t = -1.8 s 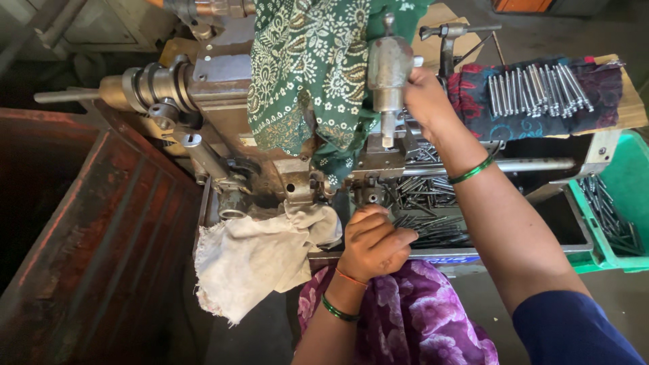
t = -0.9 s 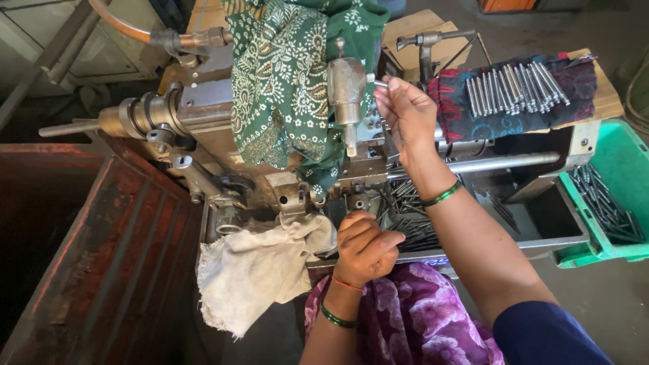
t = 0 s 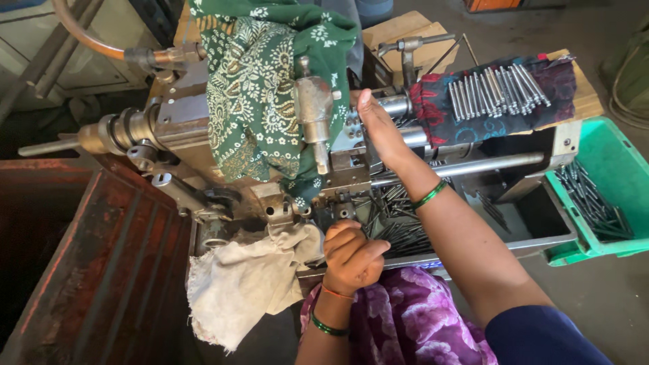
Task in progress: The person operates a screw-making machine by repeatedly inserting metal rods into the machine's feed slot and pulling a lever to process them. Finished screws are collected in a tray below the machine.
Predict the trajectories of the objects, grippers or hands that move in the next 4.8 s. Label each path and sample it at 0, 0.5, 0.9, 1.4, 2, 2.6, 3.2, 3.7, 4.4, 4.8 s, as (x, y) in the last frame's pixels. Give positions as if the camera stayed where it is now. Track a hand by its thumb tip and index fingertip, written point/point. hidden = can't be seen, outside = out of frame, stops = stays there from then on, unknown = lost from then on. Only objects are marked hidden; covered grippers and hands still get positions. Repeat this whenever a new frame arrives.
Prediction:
right hand: (366, 95)/(341, 98) (362, 101)/(345, 102) (361, 105)/(346, 105) (359, 106)/(343, 105) (359, 106)/(344, 111) (356, 106)/(349, 121) (357, 107)/(349, 122) (357, 106)/(346, 115) (357, 107)/(351, 123) (357, 108)/(351, 122)

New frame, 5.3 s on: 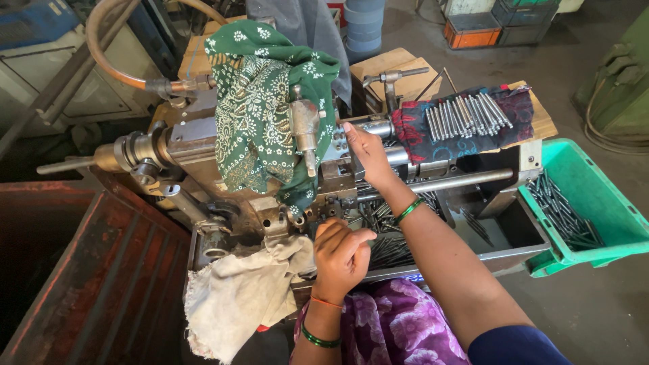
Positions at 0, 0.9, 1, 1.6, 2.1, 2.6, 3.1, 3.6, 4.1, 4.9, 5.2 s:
right hand: (347, 127)/(341, 139) (348, 126)/(337, 131) (348, 125)/(338, 134) (368, 121)/(364, 115) (443, 104)/(449, 104) (443, 118)/(445, 118) (402, 235)/(395, 231) (393, 242)/(391, 237) stops

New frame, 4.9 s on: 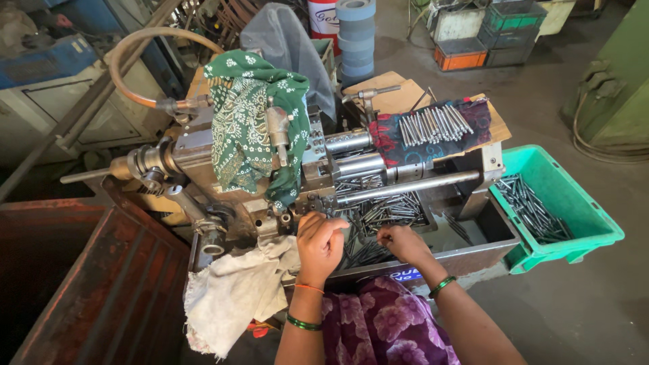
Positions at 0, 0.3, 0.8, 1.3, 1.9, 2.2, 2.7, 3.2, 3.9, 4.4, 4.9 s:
short steel rod: (384, 241) (383, 242) (384, 242) (385, 242) (384, 243) (382, 235) (377, 225) hidden hidden (337, 125) hidden
left hand: (335, 227)/(343, 225) (336, 227)/(344, 225) (336, 226)/(344, 225) (336, 227)/(344, 225) (337, 234)/(345, 231) (337, 236)/(345, 234) (339, 235)/(345, 235) (345, 242)/(349, 239) stops
right hand: (381, 242)/(379, 237) (382, 242)/(378, 238) (381, 242)/(378, 237) (381, 242)/(378, 238) (379, 241)/(377, 237) (383, 241)/(380, 233) (376, 221)/(378, 217) (334, 131)/(336, 133) (342, 124)/(338, 127) (348, 118)/(341, 119) (337, 125)/(328, 129)

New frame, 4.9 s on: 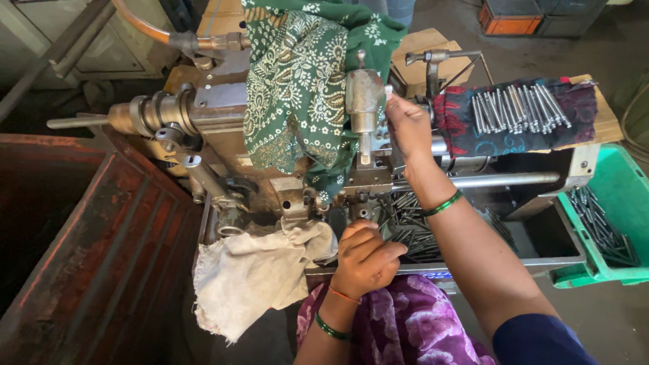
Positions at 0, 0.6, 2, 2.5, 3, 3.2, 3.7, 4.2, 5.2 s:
left hand: (393, 249)/(401, 248) (391, 248)/(399, 246) (390, 242)/(399, 243) (389, 242)/(399, 242) (389, 239)/(401, 239) stops
right hand: (389, 95)/(375, 98) (394, 116)/(371, 114) (390, 118)/(371, 119) (392, 116)/(363, 116) (391, 118)/(370, 119) (391, 117)/(367, 119) (391, 117)/(367, 115) (390, 116)/(363, 116) (477, 94)/(491, 99)

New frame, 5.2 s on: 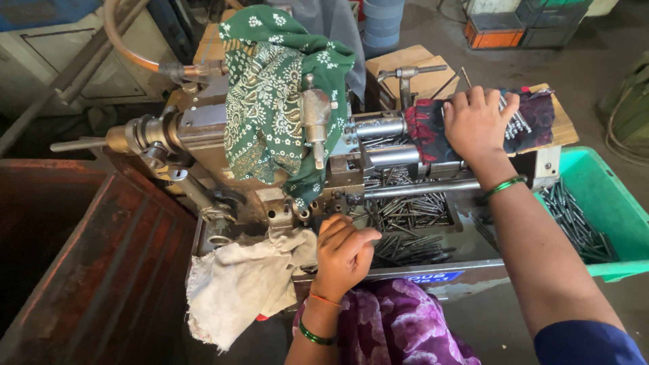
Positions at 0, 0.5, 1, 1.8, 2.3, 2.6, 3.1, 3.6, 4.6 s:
short steel rod: hidden hidden (421, 170) (446, 167) (444, 167) (441, 169) (440, 167) (441, 167) (450, 164)
right hand: (447, 106)/(461, 109) (448, 106)/(461, 106) (427, 170)/(431, 167) (453, 178)/(465, 152) (454, 175)/(461, 145) (450, 177)/(455, 149) (447, 172)/(451, 145) (449, 167)/(458, 143) (463, 163)/(477, 138)

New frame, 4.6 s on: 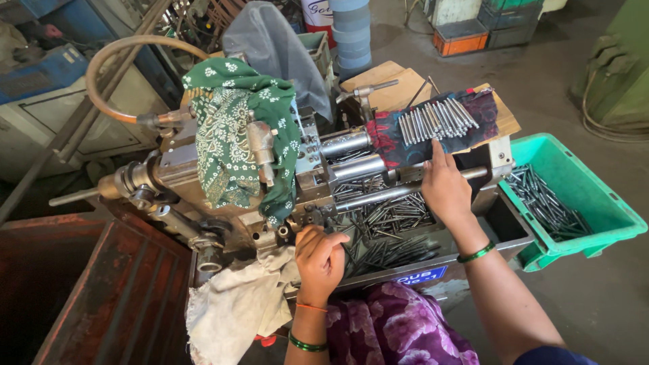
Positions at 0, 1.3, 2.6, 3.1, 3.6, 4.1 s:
short steel rod: (417, 166) (388, 246) (387, 247) (389, 232) (329, 142) hidden
left hand: (334, 240)/(344, 238) (335, 240)/(344, 238) (339, 245)/(348, 244) (339, 250)/(346, 247) (345, 254)/(351, 250) (350, 258)/(354, 255)
right hand: (427, 163)/(436, 139) (392, 247)/(383, 242) (391, 248)/(383, 244) (394, 233)/(389, 227) (336, 145)/(340, 142) (327, 139)/(317, 135)

